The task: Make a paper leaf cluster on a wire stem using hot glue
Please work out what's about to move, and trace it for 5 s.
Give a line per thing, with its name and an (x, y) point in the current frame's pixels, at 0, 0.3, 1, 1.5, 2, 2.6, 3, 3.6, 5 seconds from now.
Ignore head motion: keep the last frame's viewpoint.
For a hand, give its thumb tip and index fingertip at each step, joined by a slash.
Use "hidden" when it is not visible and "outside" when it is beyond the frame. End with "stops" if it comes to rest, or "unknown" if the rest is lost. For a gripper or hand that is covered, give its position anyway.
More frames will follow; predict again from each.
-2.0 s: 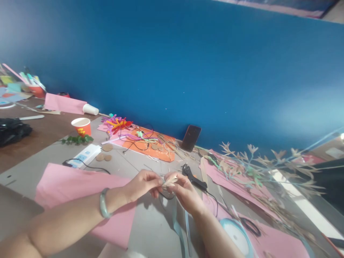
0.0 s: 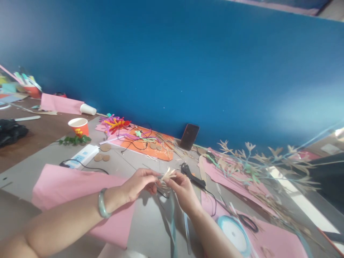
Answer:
beige paper leaf cluster on wire stem: (167, 177) (167, 177) (166, 176) (166, 176) (167, 175) (165, 174) (159, 168) (166, 172) (162, 166)
light blue ribbon strip: (173, 219) (172, 219) (171, 219) (173, 219) (172, 218) (170, 217) (168, 216) (170, 216) (166, 210)
black hot glue gun: (191, 176) (191, 176) (191, 176) (191, 176) (191, 176) (191, 176) (189, 175) (187, 175) (182, 184)
left hand: (161, 179)/(162, 181) (163, 177)/(161, 183) (163, 182)/(160, 184) (160, 180)/(162, 186) (162, 182)/(161, 186) (162, 178)/(159, 184) (157, 170)/(156, 175) (157, 180)/(158, 180) (159, 171)/(159, 176)
right hand: (165, 177)/(164, 179) (165, 177)/(164, 179) (164, 178)/(164, 181) (164, 177)/(164, 180) (164, 177)/(165, 181) (164, 176)/(163, 177) (190, 171)/(190, 167) (193, 182)/(191, 176) (174, 192)/(177, 205)

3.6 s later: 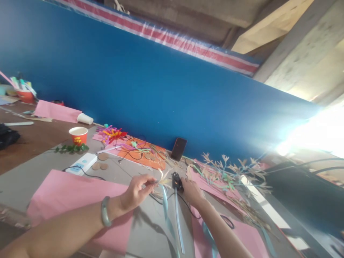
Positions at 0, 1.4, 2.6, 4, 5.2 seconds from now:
beige paper leaf cluster on wire stem: (163, 177) (159, 172) (158, 172) (157, 172) (156, 169)
light blue ribbon strip: (167, 215) (163, 211) (159, 210) stops
left hand: (156, 184)/(156, 185) (157, 177)/(156, 182) (157, 178)/(154, 181) (158, 178)/(154, 181) (154, 175)/(153, 180)
right hand: (182, 189)/(181, 184) (170, 194)/(172, 207) (169, 194)/(175, 212) (168, 194)/(175, 211) unknown

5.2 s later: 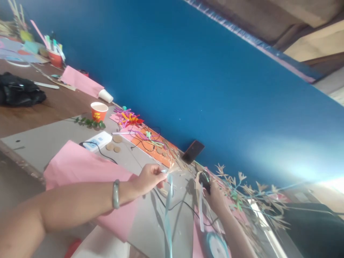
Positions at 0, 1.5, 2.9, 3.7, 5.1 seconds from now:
beige paper leaf cluster on wire stem: (171, 169) (174, 181) (177, 185) stops
light blue ribbon strip: (167, 215) (173, 226) (176, 233) stops
left hand: (168, 174)/(166, 180) (172, 185)/(167, 189) (170, 181)/(167, 190) (173, 186)/(167, 188) (171, 187)/(167, 188)

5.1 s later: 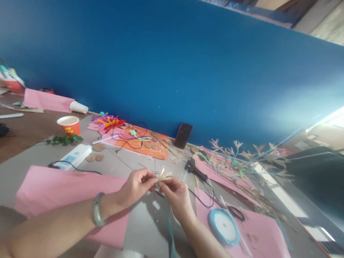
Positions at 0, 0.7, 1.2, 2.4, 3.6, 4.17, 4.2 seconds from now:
left hand: (158, 179)/(156, 181) (159, 180)/(156, 180) (158, 180)/(156, 183) (155, 182)/(156, 182) (154, 192)/(164, 183) (154, 181)/(158, 178) (155, 180)/(158, 178)

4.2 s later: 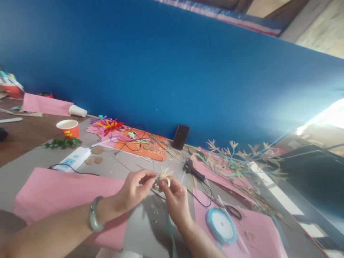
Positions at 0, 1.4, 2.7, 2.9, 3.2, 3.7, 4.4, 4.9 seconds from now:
left hand: (154, 180)/(156, 179) (152, 184)/(151, 189) (158, 181)/(158, 185) (157, 180)/(156, 185) (157, 180)/(154, 185) (155, 180)/(152, 183) (157, 181)/(153, 184) (159, 183)/(156, 185)
right hand: (161, 180)/(161, 189) (156, 184)/(156, 191) (157, 181)/(156, 188) (156, 181)/(157, 187) (156, 181)/(157, 187) (155, 183)/(154, 187) (154, 184)/(156, 188) (158, 187)/(159, 190)

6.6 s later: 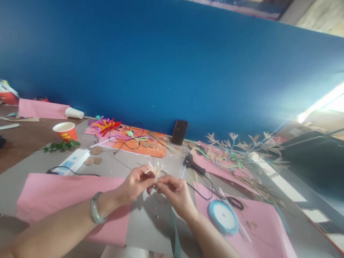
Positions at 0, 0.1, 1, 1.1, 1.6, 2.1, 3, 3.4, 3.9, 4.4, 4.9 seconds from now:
light blue ribbon strip: (174, 223) (174, 223) (173, 224) (173, 224) (177, 228) (175, 226) (178, 235) (178, 229) stops
left hand: (159, 178)/(153, 181) (159, 178)/(152, 181) (158, 183)/(158, 186) (158, 183)/(156, 186) (159, 184)/(154, 183) (158, 184)/(152, 183) (158, 187)/(156, 189) (159, 182)/(152, 183) stops

